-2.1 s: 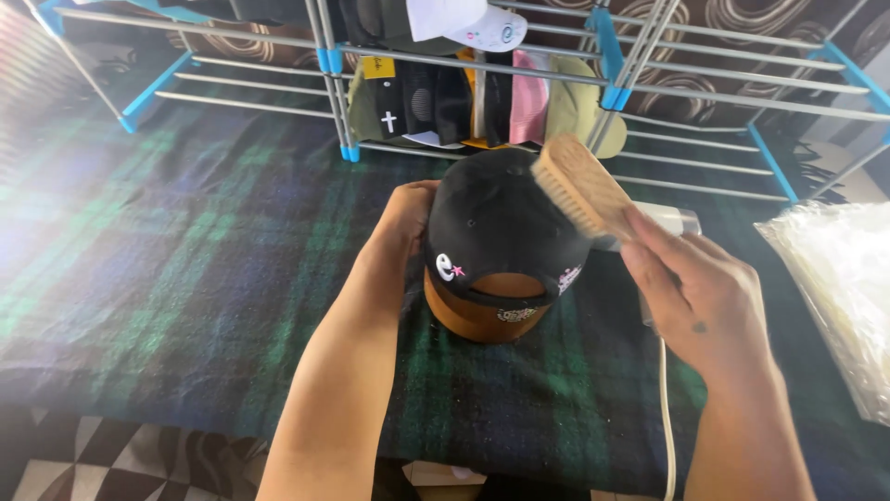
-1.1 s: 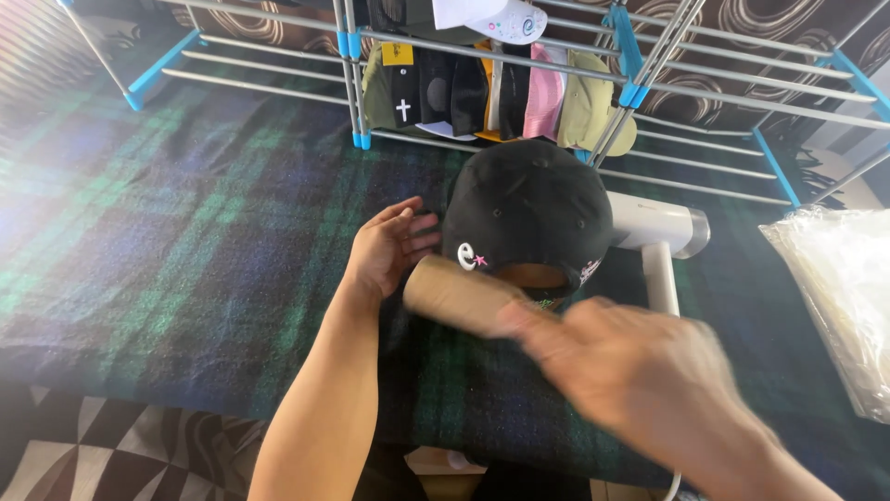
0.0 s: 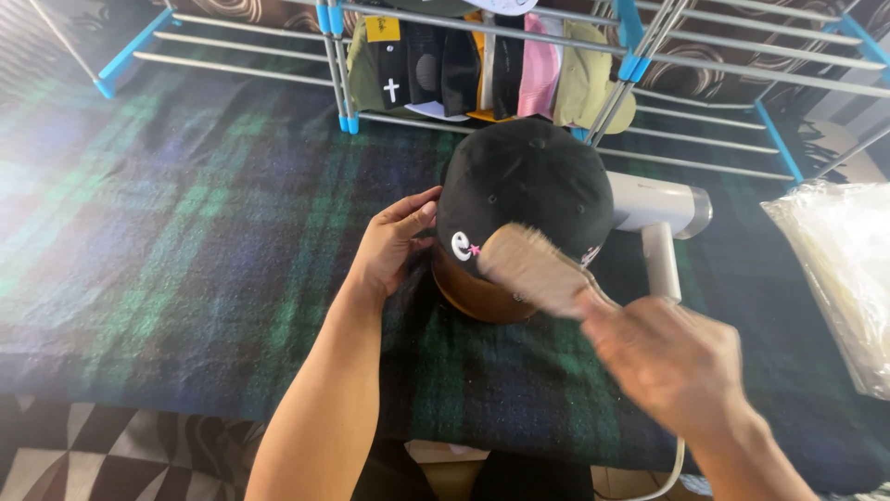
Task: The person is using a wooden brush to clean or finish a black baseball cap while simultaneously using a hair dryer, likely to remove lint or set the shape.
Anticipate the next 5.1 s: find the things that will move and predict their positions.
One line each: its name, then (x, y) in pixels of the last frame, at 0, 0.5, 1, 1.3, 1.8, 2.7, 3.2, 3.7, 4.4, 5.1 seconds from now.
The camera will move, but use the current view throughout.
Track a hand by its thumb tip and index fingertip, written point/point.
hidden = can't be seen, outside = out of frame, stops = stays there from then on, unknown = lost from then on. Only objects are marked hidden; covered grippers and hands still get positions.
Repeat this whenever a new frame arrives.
wooden brush: (553, 280) (495, 334) (538, 330) (646, 301) (457, 339) (464, 207) (532, 110) (406, 299) (438, 310) (671, 212)
left hand: (435, 207)/(442, 191) (435, 209)/(441, 192) (436, 208)/(441, 194) (436, 208)/(437, 193) (437, 210)/(442, 193) (414, 202)/(430, 191) (373, 184)/(405, 181) (273, 187)/(306, 181) (280, 187)/(314, 176) (406, 190)/(425, 184)
right hand: (604, 324)/(590, 300) (552, 351)/(534, 337) (595, 343)/(580, 340) (673, 334)/(673, 327) (520, 361)/(501, 344) (514, 268)/(480, 219) (573, 134)/(564, 126) (453, 316)/(453, 322) (510, 328)/(457, 298) (673, 280)/(676, 248)

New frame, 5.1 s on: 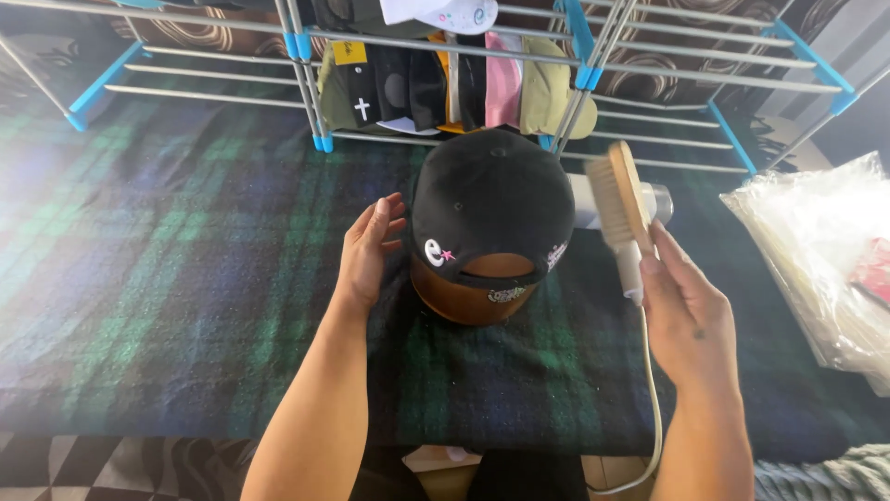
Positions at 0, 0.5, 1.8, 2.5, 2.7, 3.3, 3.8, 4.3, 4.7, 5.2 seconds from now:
wooden brush: (629, 209) (583, 296) (611, 207) (599, 271) (577, 285) (582, 254) (616, 148) (616, 139) (592, 140) (561, 139)
left hand: (380, 205)/(400, 198) (393, 207)/(413, 204) (381, 203)/(396, 202) (387, 206)/(405, 204) (383, 206)/(403, 203) (393, 204)/(409, 203) (402, 211)/(420, 198) stops
right hand: (636, 271)/(637, 241) (590, 337)/(596, 303) (618, 260)/(624, 233) (587, 321)/(607, 287) (559, 339)/(579, 303) (603, 267)/(597, 253) (639, 191)/(624, 153) (648, 162)/(629, 138) (641, 156)/(617, 145) (603, 175)/(591, 151)

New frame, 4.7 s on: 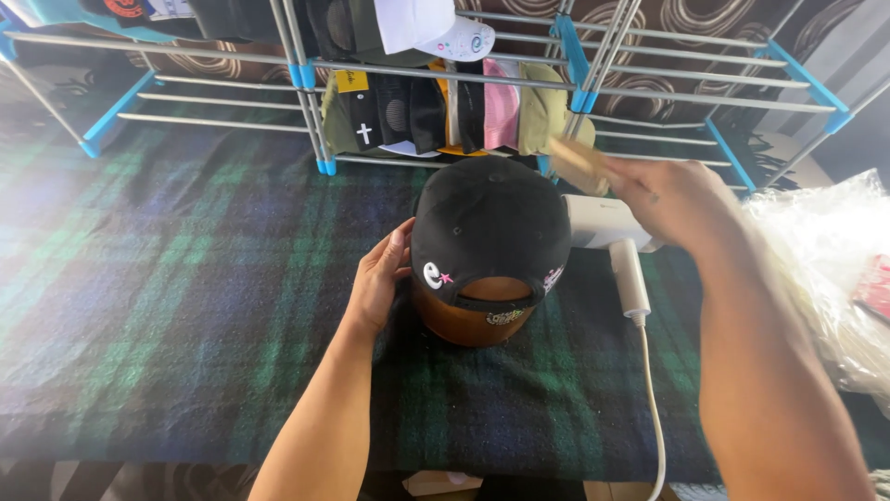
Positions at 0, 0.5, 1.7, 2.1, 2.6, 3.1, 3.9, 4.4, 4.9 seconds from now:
wooden brush: (587, 166) (557, 164) (607, 265) (596, 202) (384, 296) (432, 179) (430, 133) (485, 166) (455, 268)
left hand: (401, 233)/(419, 220) (401, 232)/(419, 221) (402, 233)/(417, 221) (399, 233)/(418, 221) (321, 225)/(357, 214) (277, 233)/(316, 213) (234, 245)/(272, 224) (241, 247)/(277, 222) (244, 247)/(279, 223)
right hand: (635, 182)/(612, 169) (598, 200)/(587, 175) (602, 323)/(617, 286) (633, 265)/(631, 223) (427, 313)/(403, 295) (488, 206)/(448, 186) (413, 234)/(422, 245) (515, 239)/(492, 183) (510, 339)/(480, 296)

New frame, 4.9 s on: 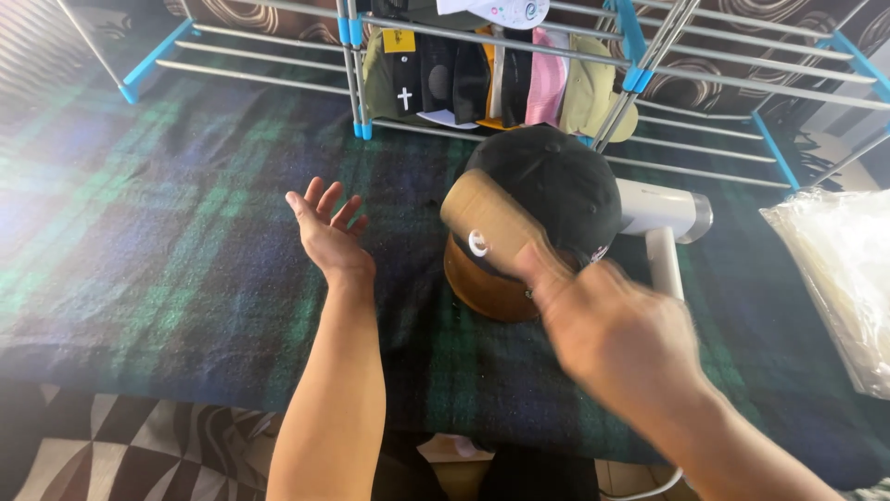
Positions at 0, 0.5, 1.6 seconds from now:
wooden brush: (506, 234) (561, 121) (791, 322)
left hand: (291, 199)/(321, 179) (429, 198)/(446, 179) (413, 186)/(427, 177)
right hand: (555, 308)/(530, 263) (608, 153)/(583, 123) (791, 344)/(775, 346)

